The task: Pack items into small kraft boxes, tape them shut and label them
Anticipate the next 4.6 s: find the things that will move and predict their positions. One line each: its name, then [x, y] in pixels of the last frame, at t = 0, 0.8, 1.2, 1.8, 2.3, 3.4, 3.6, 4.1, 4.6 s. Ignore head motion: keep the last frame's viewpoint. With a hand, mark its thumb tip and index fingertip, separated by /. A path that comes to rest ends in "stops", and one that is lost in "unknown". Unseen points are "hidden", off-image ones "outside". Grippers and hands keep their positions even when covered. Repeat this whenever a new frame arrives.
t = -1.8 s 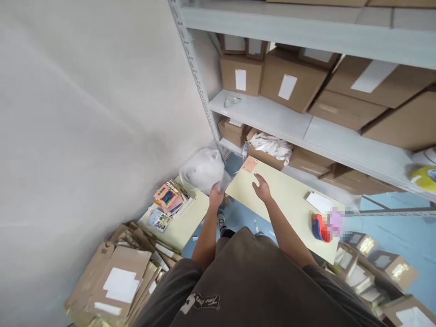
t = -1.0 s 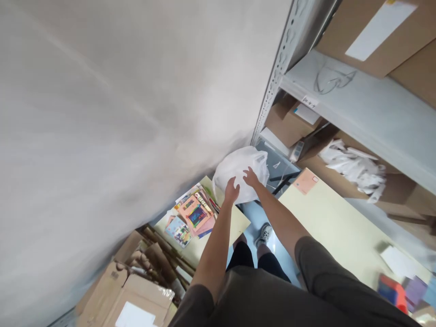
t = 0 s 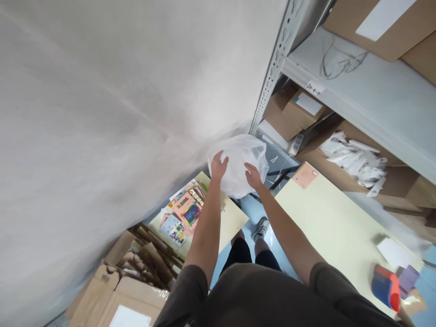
translucent bubble wrap sheet: [235, 174] [280, 204] [368, 263] [424, 296] [390, 261] [325, 212] [323, 215] [338, 233] [329, 226]
left hand: [228, 157]/[222, 150] [272, 189]/[271, 186] [347, 231]/[338, 221] [409, 248]/[382, 245] [363, 203]/[348, 202] [298, 210]/[297, 214] [298, 210]/[292, 216] [310, 220]/[298, 209] [294, 221]/[300, 201]
right hand: [245, 170]/[242, 163] [296, 186]/[296, 176] [386, 253]/[374, 245] [393, 260]/[382, 244] [425, 248]/[398, 245] [325, 229]/[338, 222] [338, 223]/[333, 219] [367, 261]/[360, 260] [325, 246]/[337, 236]

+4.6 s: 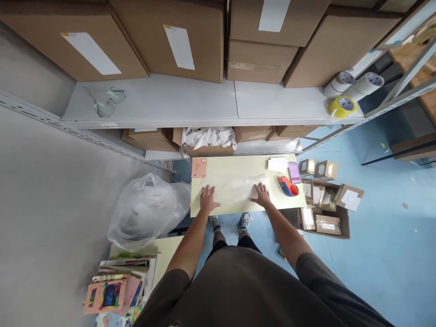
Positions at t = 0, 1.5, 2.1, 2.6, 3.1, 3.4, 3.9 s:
translucent bubble wrap sheet: [236, 189] [237, 190] [242, 189] [243, 189] [250, 188] [252, 188] [247, 188]
small pink booklet: [199, 167] [192, 172] [216, 188] [215, 186] [229, 185] stops
right hand: [251, 199]/[254, 185] [198, 180]/[200, 172] [223, 192]/[225, 186] [218, 199]/[214, 192] [234, 188]/[232, 189] [237, 196]/[236, 192] [235, 190]/[234, 188]

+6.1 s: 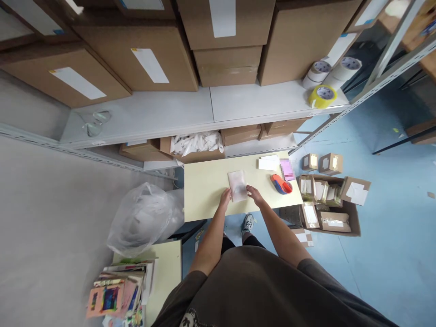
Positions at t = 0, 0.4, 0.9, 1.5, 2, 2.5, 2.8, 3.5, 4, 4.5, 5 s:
translucent bubble wrap sheet: [237, 185] [206, 184] [187, 176] [191, 178] stops
small pink booklet: [237, 185] [207, 184] [188, 177] [192, 177] stops
small kraft box with white label: hidden hidden hidden outside outside outside outside outside outside [154, 277] [214, 194]
left hand: [230, 188]/[231, 188] [200, 187]/[203, 188] [180, 179]/[185, 179] [191, 186]/[192, 181] [191, 228]/[188, 221] outside outside outside outside outside/[135, 305] [196, 222]/[190, 201]
right hand: [247, 187]/[244, 186] [213, 185]/[211, 185] [194, 179]/[195, 176] [215, 184]/[215, 175] [213, 209]/[209, 200] [168, 318]/[161, 308] outside outside outside [199, 257]/[184, 238] [245, 202]/[239, 186]

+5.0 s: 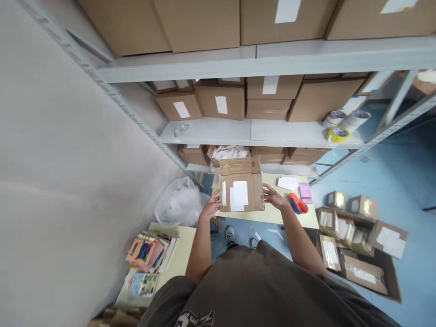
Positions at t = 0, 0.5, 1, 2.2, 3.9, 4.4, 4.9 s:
small kraft box with white label: [240, 185] [240, 177] [245, 193] [253, 187] [250, 189] [248, 191] [245, 194]
left hand: [223, 204]/[220, 190] [223, 190]/[223, 180] [239, 202]/[236, 196] [241, 192]/[241, 182] [240, 188]/[241, 185] [238, 189]/[239, 186] [240, 187]/[236, 182]
right hand: [263, 198]/[260, 186] [258, 191]/[259, 182] [248, 214]/[245, 202] unknown

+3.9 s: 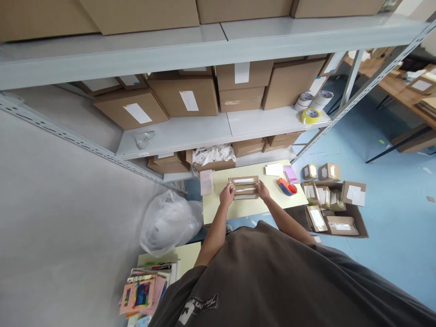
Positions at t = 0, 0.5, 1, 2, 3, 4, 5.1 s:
red and blue tape dispenser: [287, 187] [287, 187] [287, 187] hidden [253, 188] [253, 185] [249, 186]

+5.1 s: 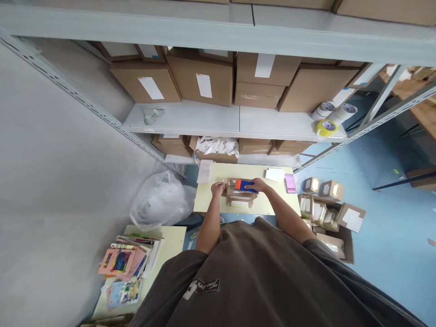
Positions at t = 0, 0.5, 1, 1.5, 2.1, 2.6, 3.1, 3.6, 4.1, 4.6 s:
small kraft box with white label: [240, 194] [240, 194] [241, 193] [241, 195] [244, 191] [245, 190] [246, 191] [244, 191] [243, 177] [242, 177]
red and blue tape dispenser: [245, 185] [245, 186] [245, 186] [246, 186] [280, 192] [262, 192] [274, 196] stops
right hand: [244, 188]/[249, 188] [242, 187]/[249, 189] [243, 187]/[248, 188] [244, 188]/[249, 188] [279, 193]/[286, 194] [258, 191]/[265, 191] [260, 189]/[262, 189] [254, 187]/[256, 185] unknown

